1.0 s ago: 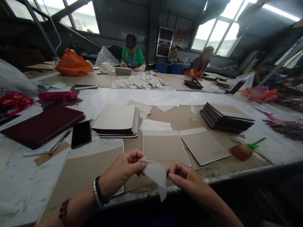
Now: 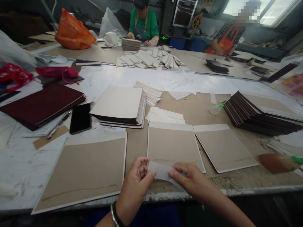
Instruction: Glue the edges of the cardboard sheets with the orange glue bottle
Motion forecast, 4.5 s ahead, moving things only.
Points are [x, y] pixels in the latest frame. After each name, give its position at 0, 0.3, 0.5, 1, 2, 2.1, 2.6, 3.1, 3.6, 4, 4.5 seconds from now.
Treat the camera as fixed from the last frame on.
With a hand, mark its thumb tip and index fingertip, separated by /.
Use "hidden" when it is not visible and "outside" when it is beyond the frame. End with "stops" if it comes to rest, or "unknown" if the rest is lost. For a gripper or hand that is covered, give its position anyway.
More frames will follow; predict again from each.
white paper strip: [165, 173] [167, 162] [165, 161] [167, 160] [172, 162] [171, 162] [170, 162] [171, 162] stops
left hand: [157, 170]/[150, 163] [145, 177]/[151, 172] [144, 178]/[152, 169] [146, 177]/[154, 167] [146, 176]/[158, 167] [146, 176]/[158, 168] [146, 176]/[158, 167] [146, 176]/[157, 167] [144, 176]/[155, 166] [146, 179]/[154, 168] [145, 179]/[155, 168]
right hand: [168, 171]/[175, 182] [167, 158]/[177, 167] [163, 157]/[173, 166] [164, 156]/[173, 163] [197, 162]/[201, 167] [196, 162]/[201, 167] [196, 162]/[200, 166] [195, 162]/[199, 166] [207, 162]/[209, 164] [159, 191]/[160, 167] [176, 186]/[182, 165]

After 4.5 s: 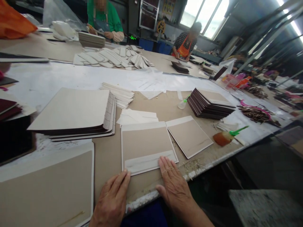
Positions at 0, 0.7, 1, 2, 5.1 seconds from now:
white-edged cardboard sheet with maroon back: [147, 146] [147, 146] [147, 146] [146, 147] [218, 98]
left hand: [122, 189]/[132, 174] [121, 186]/[131, 172] [126, 189]/[133, 174] [127, 168]/[124, 161] [138, 194]/[144, 180]
right hand: [155, 184]/[158, 161] [181, 147]/[181, 141] [183, 144]/[182, 141] [175, 149]/[172, 144] unknown

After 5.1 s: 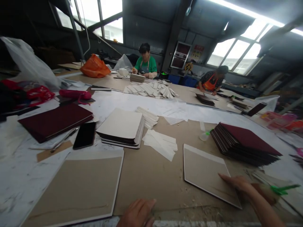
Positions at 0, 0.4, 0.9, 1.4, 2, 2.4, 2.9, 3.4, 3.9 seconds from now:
white-edged cardboard sheet: hidden [216, 192] [192, 200] [167, 186] stops
white paper strip: hidden [162, 148] [163, 146] [165, 140] [173, 184] [186, 182] [177, 211] [173, 223] [172, 217]
white paper strip: hidden hidden hidden hidden hidden [160, 134] [150, 143] stops
left hand: [150, 211]/[158, 199] [156, 149]/[157, 147] [158, 143]/[156, 143] [157, 138]/[152, 143] [169, 200]/[168, 192] [161, 151]/[155, 149] [175, 212]/[164, 215] [148, 221]/outside [150, 212]/[144, 221]

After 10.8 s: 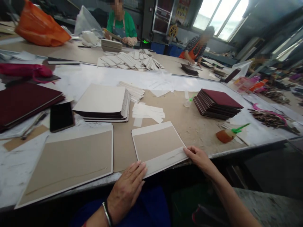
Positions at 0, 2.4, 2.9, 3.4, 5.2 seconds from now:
white-edged cardboard sheet: [159, 148] [232, 95] hidden hidden [219, 97]
white paper strip: [165, 161] [241, 98] hidden hidden hidden
right hand: [184, 148]/[186, 153] [252, 100]/[259, 97] unknown

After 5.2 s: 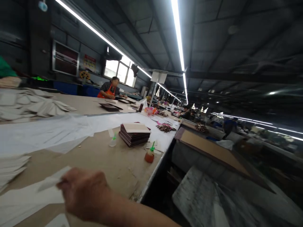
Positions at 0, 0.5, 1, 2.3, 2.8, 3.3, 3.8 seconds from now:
white paper strip: [54, 179] outside hidden outside outside outside outside

